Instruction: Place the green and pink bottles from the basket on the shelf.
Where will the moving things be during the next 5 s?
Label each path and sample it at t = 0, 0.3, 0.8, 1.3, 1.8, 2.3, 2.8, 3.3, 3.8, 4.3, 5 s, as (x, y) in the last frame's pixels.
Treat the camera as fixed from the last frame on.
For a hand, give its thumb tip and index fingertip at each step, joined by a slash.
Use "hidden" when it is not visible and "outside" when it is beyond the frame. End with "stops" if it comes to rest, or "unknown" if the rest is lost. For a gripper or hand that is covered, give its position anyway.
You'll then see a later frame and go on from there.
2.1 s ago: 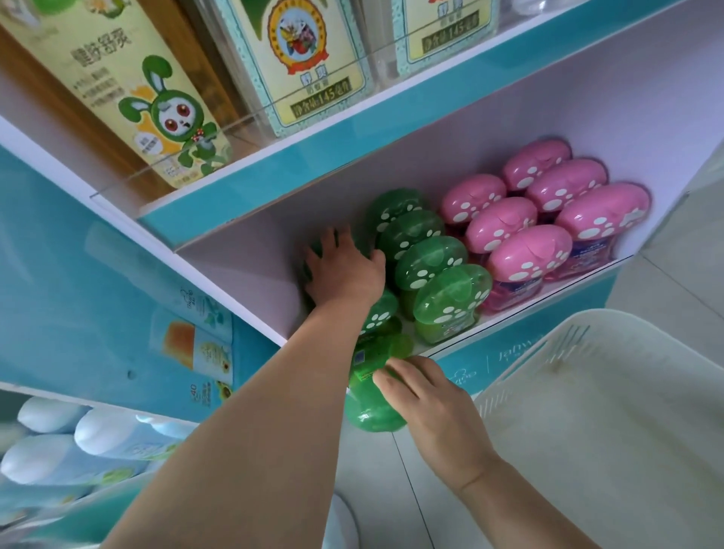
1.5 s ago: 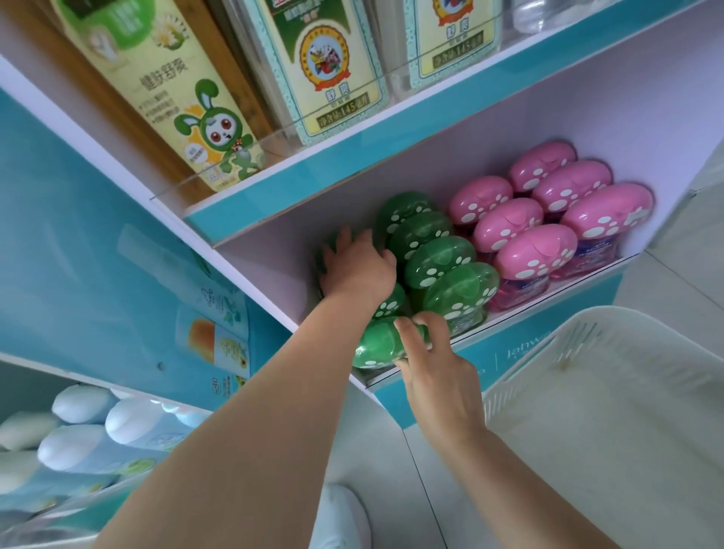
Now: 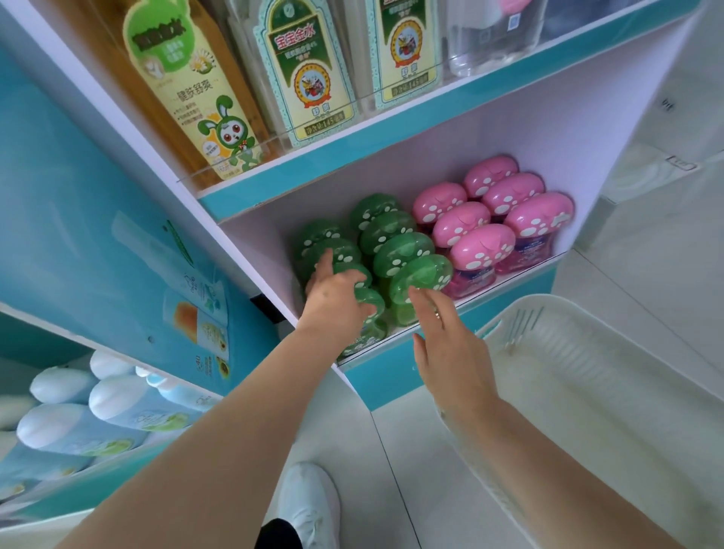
left hand: (372, 303)/(365, 275) (361, 301)/(364, 281) (411, 260)/(411, 231) (461, 216)/(461, 193) (457, 220)/(465, 184) (455, 183)/(459, 180) outside unknown
right hand: (418, 350)/(416, 295) (401, 303)/(407, 251) (423, 277)/(426, 240) (473, 251)/(503, 222) (471, 245)/(509, 214) (478, 211)/(514, 165) outside/(66, 248) unknown

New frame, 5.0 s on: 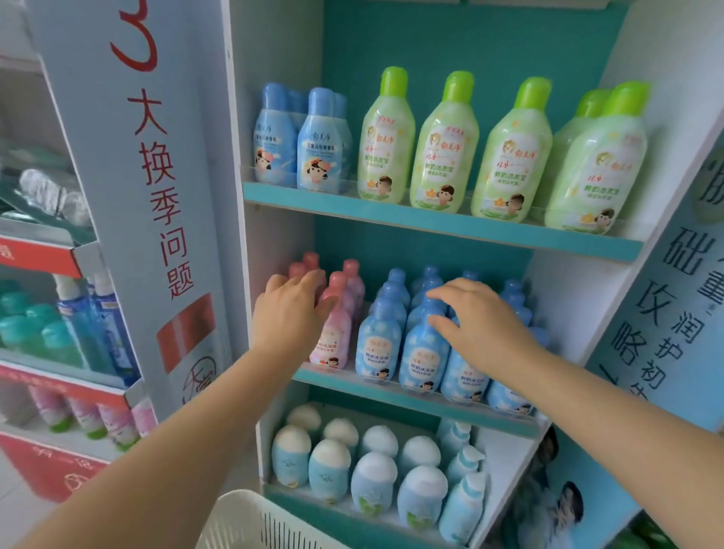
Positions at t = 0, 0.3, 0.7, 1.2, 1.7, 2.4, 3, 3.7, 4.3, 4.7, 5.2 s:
left hand: (332, 289)/(323, 276) (337, 290)/(326, 291) (333, 291)/(324, 297) (334, 287)/(323, 301) (338, 290)/(320, 292) (374, 405)/(364, 389) (380, 470)/(389, 441) (367, 474)/(392, 446) (383, 478)/(396, 443) (406, 493)/(409, 464) (467, 501)/(455, 472)
right hand: (428, 309)/(424, 286) (372, 281)/(367, 268) (332, 277)/(337, 262) (350, 283)/(336, 281) (355, 287)/(341, 279) (434, 419)/(416, 404) (435, 486)/(426, 456) (428, 487)/(412, 463) (435, 487)/(418, 453) (486, 488)/(467, 475) (479, 474)/(467, 466)

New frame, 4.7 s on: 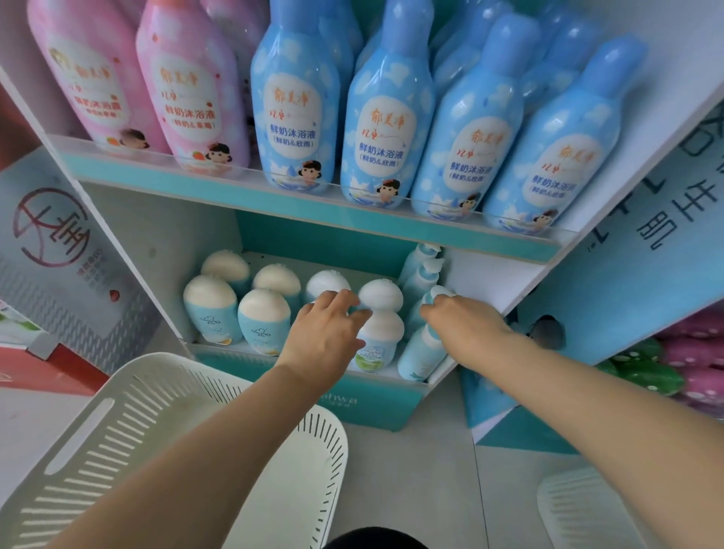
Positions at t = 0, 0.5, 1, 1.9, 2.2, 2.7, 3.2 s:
left hand: (358, 342)/(363, 311) (432, 344)/(419, 316) (439, 341)/(421, 323) (434, 345)/(420, 320) (404, 340)/(399, 298) (257, 310)/(248, 267) (268, 300)/(282, 278)
right hand: (457, 330)/(434, 318) (450, 316)/(435, 308) (450, 318)/(434, 308) (449, 317)/(433, 311) (450, 323)/(438, 314) (346, 326)/(344, 303) (336, 319)/(320, 309)

